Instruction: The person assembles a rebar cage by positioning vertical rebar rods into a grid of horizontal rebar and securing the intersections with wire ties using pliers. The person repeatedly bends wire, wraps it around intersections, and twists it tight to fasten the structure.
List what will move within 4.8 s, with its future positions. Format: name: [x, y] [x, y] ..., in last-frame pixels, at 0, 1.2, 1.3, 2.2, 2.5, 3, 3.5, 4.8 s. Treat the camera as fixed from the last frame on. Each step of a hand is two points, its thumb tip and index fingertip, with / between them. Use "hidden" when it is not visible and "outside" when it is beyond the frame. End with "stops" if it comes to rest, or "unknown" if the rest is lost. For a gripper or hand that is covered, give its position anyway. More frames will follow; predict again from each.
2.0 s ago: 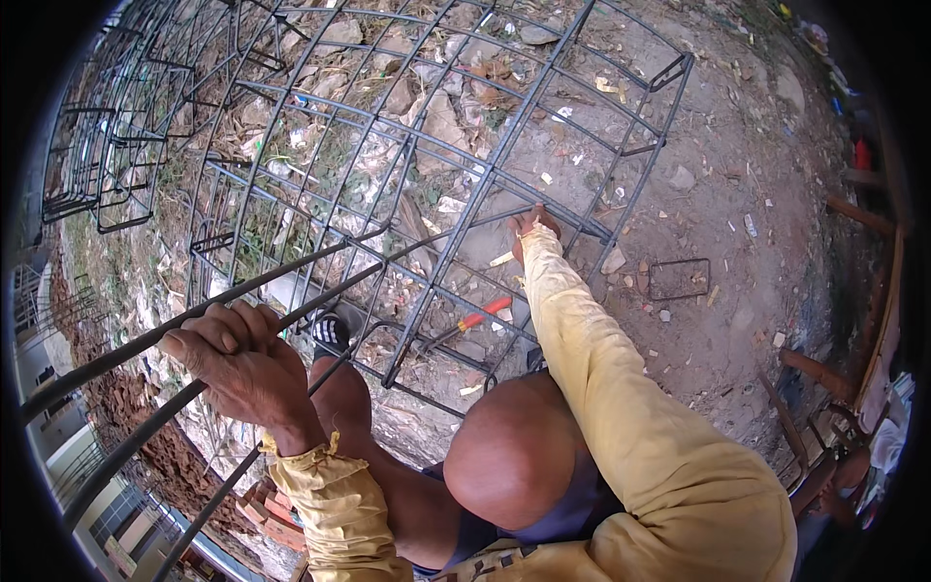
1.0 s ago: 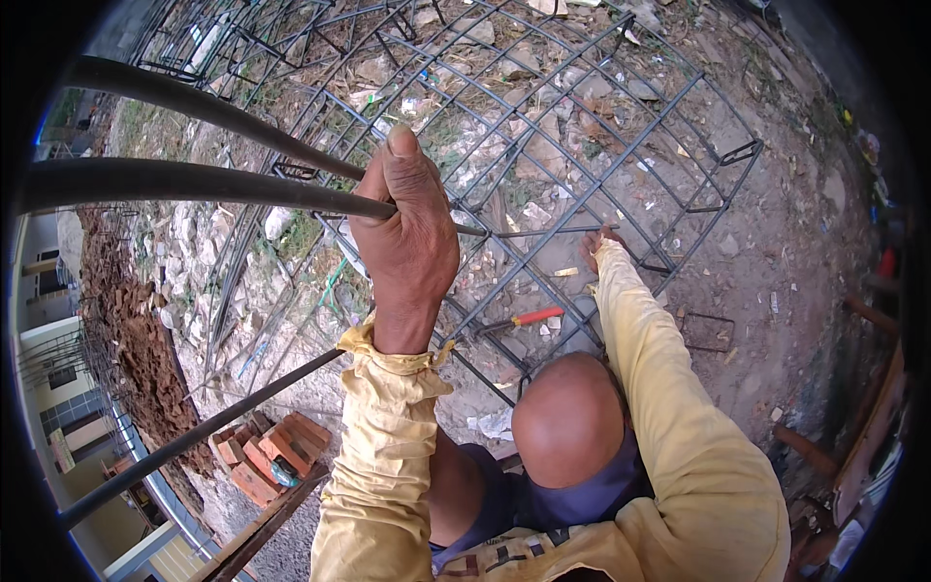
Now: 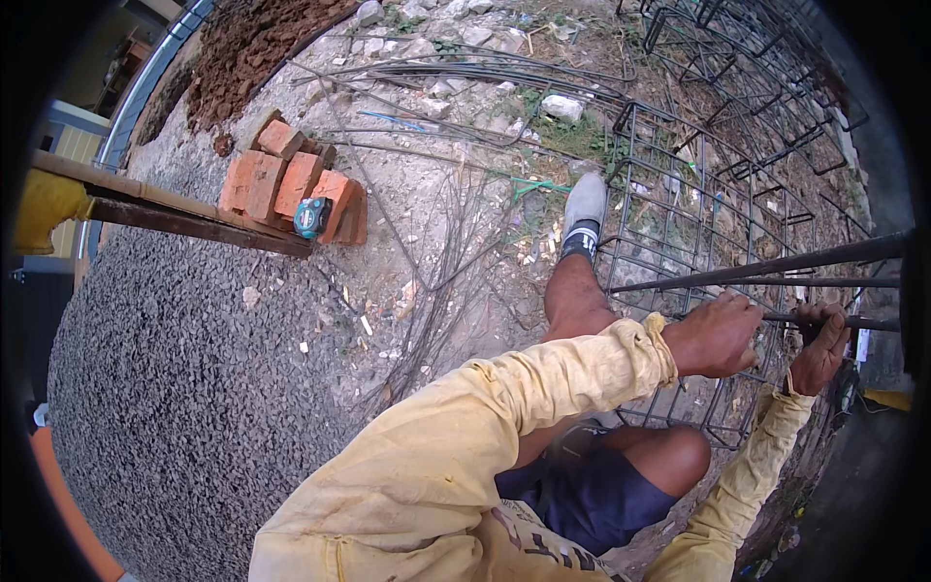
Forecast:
long rebar rod with bent end: [778, 317] [785, 316] [812, 324] [825, 287] [813, 285] [789, 265] [721, 162] [619, 172]
thin tie wire: hidden [415, 108] [400, 37] [795, 319] [800, 331] [834, 387] [786, 350] [696, 325]
left hand: [748, 355]/[747, 324] [423, 115]/[428, 110] [415, 54]/[426, 47] [776, 351]/[778, 341] [779, 352]/[782, 342] [763, 319]/[772, 294] [697, 314]/[695, 297] [647, 303]/[644, 294]
right hand: [839, 319]/[824, 309] [842, 320]/[827, 309] [843, 325]/[829, 312] [817, 297]/[802, 281] [825, 337]/[821, 313] [836, 394]/[840, 384] [788, 367]/[787, 355] [702, 343]/[698, 332]

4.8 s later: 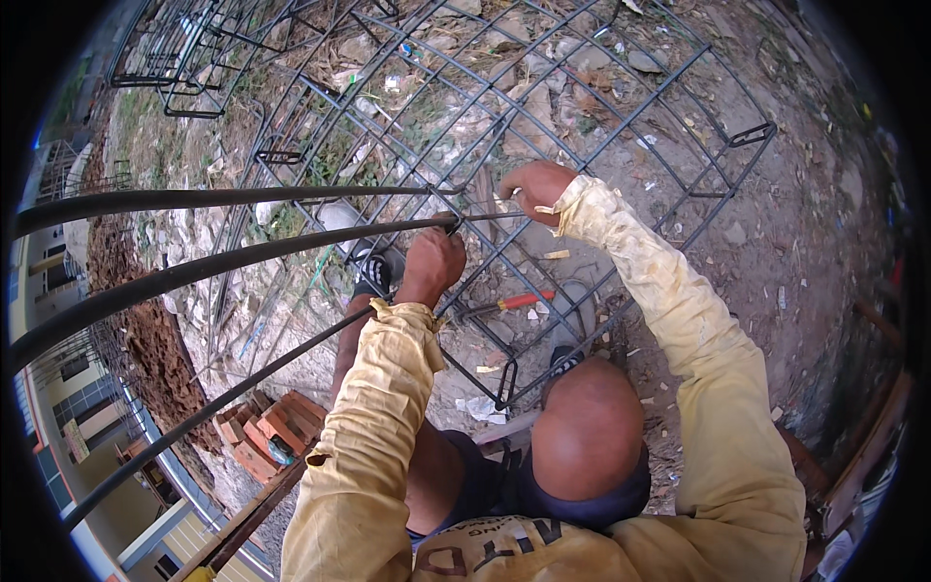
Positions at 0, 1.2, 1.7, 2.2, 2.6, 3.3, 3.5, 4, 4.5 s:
long rebar rod with bent end: [284, 247] [299, 227] [290, 256] [292, 262] [287, 252] [282, 252] [284, 254] [289, 237] [288, 227]
thin tie wire: [495, 196] [642, 227] [462, 189] [457, 207] [459, 209] [468, 217] [474, 218] [477, 216] [468, 209]
left hand: [453, 238]/[445, 233] [454, 230]/[446, 232] [464, 234]/[455, 221] [463, 232]/[457, 219] [464, 229]/[456, 218] [476, 230]/[452, 223] [472, 231]/[455, 219] [476, 223]/[460, 210] [475, 222]/[465, 220]
right hand: [524, 198]/[510, 193] [649, 235]/[660, 251] [484, 191]/[471, 187] [485, 204]/[476, 201] [500, 228]/[464, 197] [494, 224]/[487, 211] [483, 234]/[490, 233] [494, 211]/[498, 204] [490, 206]/[470, 194]

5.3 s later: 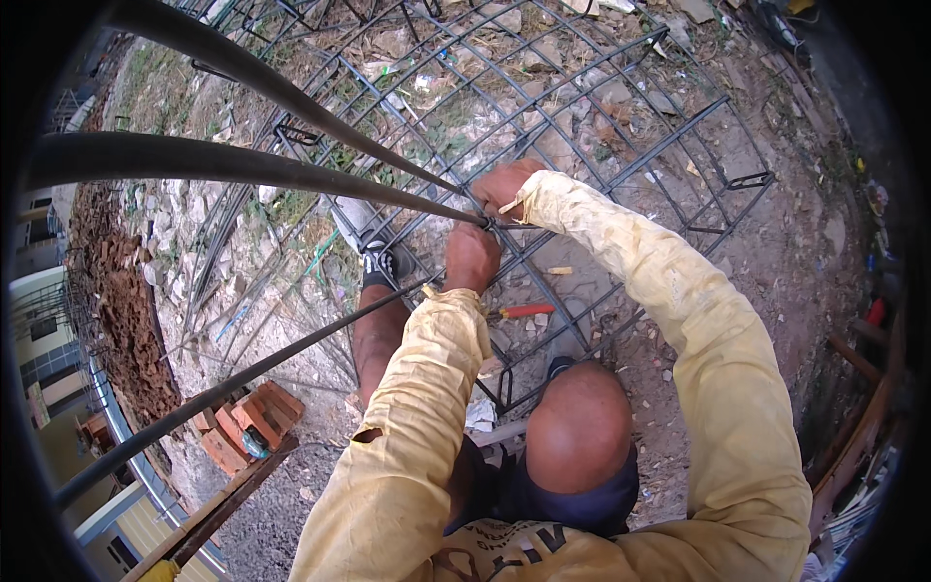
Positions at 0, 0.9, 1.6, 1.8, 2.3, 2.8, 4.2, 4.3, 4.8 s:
long rebar rod with bent end: [298, 175] [290, 244] [306, 159] [325, 117] [292, 205] [294, 199] [251, 291] [241, 290] [251, 336]
thin tie wire: [487, 218] [488, 225] [493, 227] [495, 227] [498, 229] [501, 223] [509, 224] [512, 223] [499, 228]
left hand: [489, 226]/[481, 226] [496, 241]/[497, 223] [493, 250]/[494, 233] [487, 250]/[490, 225] [490, 230]/[487, 230] [492, 228]/[484, 228] [504, 229]/[498, 232] [502, 230]/[496, 232] [483, 242]/[483, 233]
right hand: [489, 212]/[493, 203] [496, 232]/[481, 229] [469, 230]/[483, 218] [478, 239]/[488, 214] [507, 229]/[508, 207] [517, 229]/[516, 224] [523, 235]/[515, 215] [519, 235]/[512, 217] [503, 236]/[506, 229]

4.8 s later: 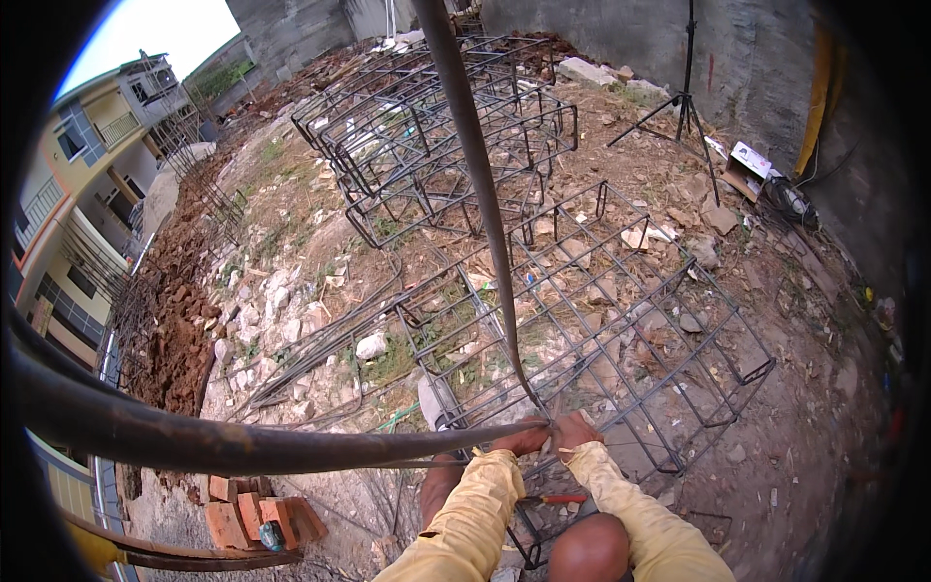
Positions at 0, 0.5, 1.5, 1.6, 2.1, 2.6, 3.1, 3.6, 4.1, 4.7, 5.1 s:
long rebar rod with bent end: [320, 451] [326, 452] [532, 362] [536, 364] [501, 360] [500, 366] [546, 346] [548, 352] [549, 359] [570, 351] [568, 352]
left hand: [537, 438]/[539, 431] [558, 423]/[547, 406] [554, 352]/[554, 396] [555, 353]/[553, 396] [545, 349]/[549, 394] [549, 361]/[548, 403] [563, 352]/[557, 391] [569, 358]/[556, 400] stops
right hand: [556, 433]/[559, 428] [552, 426]/[555, 427] [556, 425]/[564, 424] [556, 425]/[566, 424] [555, 425]/[563, 425] [556, 427]/[564, 427] [559, 423]/[566, 423] [562, 423]/[565, 422] [563, 422]/[566, 425] [577, 435]/[578, 432] [573, 433]/[566, 426]

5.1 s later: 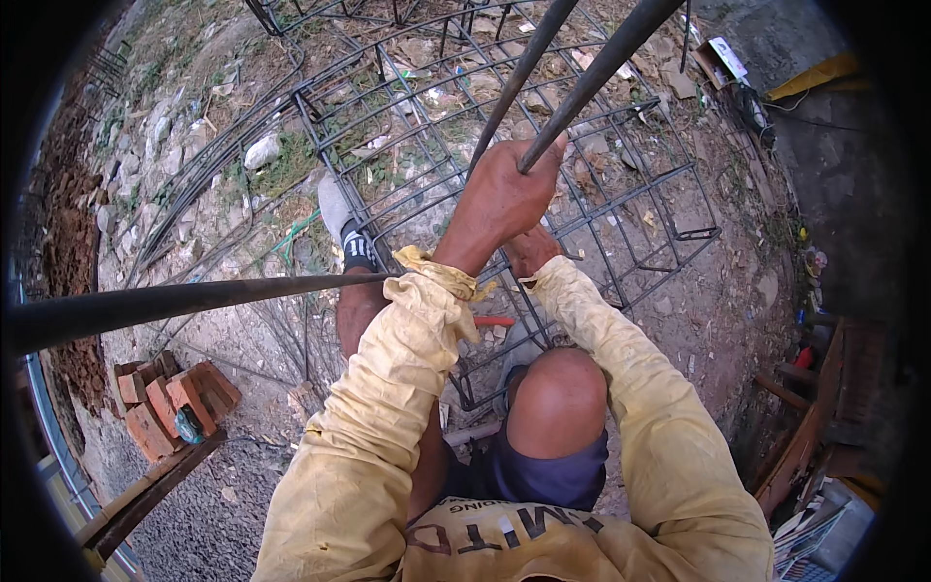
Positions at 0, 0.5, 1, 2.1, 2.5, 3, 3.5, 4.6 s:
long rebar rod with bent end: [556, 128] [549, 128] [501, 127] [465, 112] [498, 130] [517, 138] [519, 130] [467, 117]
left hand: [566, 139]/[535, 187] [570, 139]/[541, 190] [554, 136]/[529, 188] [544, 133]/[523, 185] [556, 133]/[529, 189] stops
right hand: [512, 244]/[505, 235] [511, 228]/[512, 224] [514, 223]/[518, 207] [635, 313]/[636, 312] [601, 349]/[615, 326] [518, 236]/[505, 225] [500, 230]/[496, 224] [535, 302]/[538, 295]

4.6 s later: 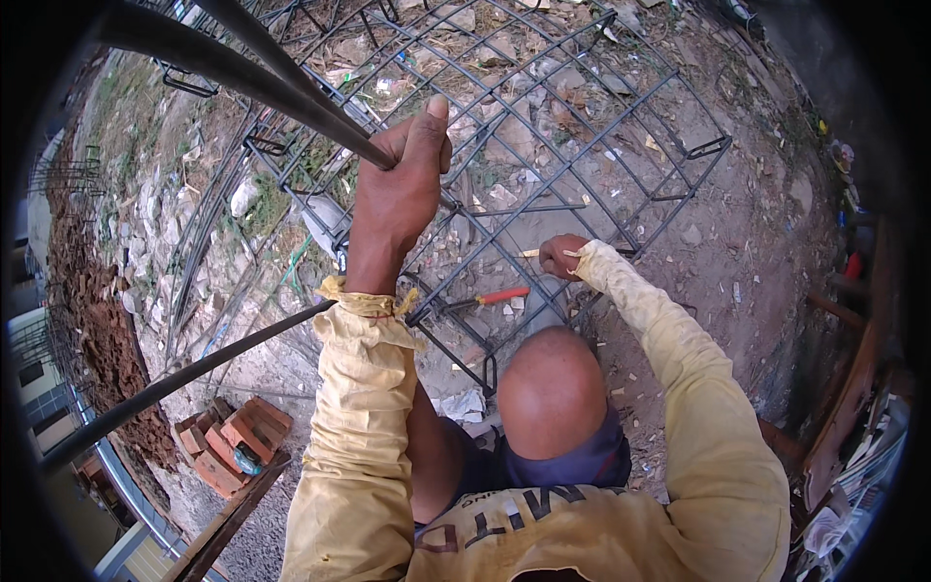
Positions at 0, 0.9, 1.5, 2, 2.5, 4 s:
long rebar rod with bent end: [335, 129] [307, 186] [343, 126] [403, 111] [417, 103] [422, 102]
orange-handled pliers: [486, 298] [480, 301] [583, 258] [531, 201] [512, 207] [512, 235]
left hand: [439, 101]/[441, 168] [428, 117]/[429, 173] [444, 104]/[442, 170] [448, 105]/[444, 167] stops
right hand: [542, 266]/[545, 258] [486, 306]/[480, 298] [606, 277]/[612, 270] [565, 229]/[556, 218] [552, 220]/[540, 210] [529, 264]/[548, 234]

